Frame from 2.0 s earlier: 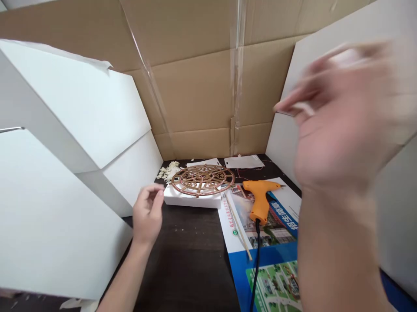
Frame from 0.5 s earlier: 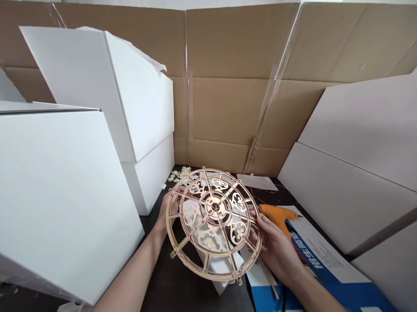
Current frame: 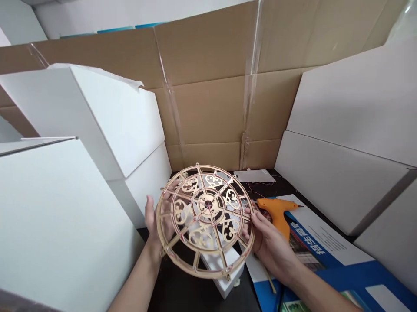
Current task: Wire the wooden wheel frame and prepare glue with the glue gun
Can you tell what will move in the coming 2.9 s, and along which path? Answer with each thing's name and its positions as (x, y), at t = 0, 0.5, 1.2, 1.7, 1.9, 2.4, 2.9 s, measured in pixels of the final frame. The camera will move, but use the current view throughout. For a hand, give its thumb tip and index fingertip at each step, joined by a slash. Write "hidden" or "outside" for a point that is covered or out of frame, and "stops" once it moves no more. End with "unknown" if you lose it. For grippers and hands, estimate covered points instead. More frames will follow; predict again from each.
round wooden wheel frame with wires: (207, 214) (211, 201) (218, 207) stops
left hand: (152, 191)/(179, 185) (170, 195)/(196, 190) (180, 196)/(201, 189) (182, 198)/(205, 191) (181, 198)/(203, 192) (181, 196)/(203, 190) (180, 197)/(199, 192)
right hand: (251, 212)/(243, 211) (243, 225)/(241, 216) (242, 226)/(237, 228) (241, 224)/(237, 233) (243, 224)/(237, 232) (243, 223)/(240, 236) (244, 222)/(240, 235)

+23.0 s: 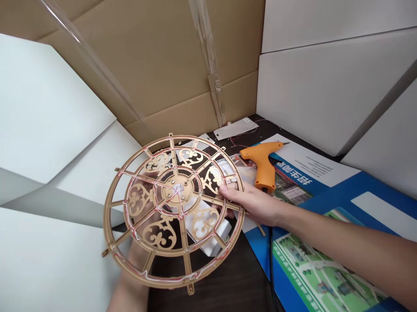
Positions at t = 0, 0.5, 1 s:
left hand: (154, 214)/(154, 193) (149, 218)/(154, 200) (156, 222)/(152, 201)

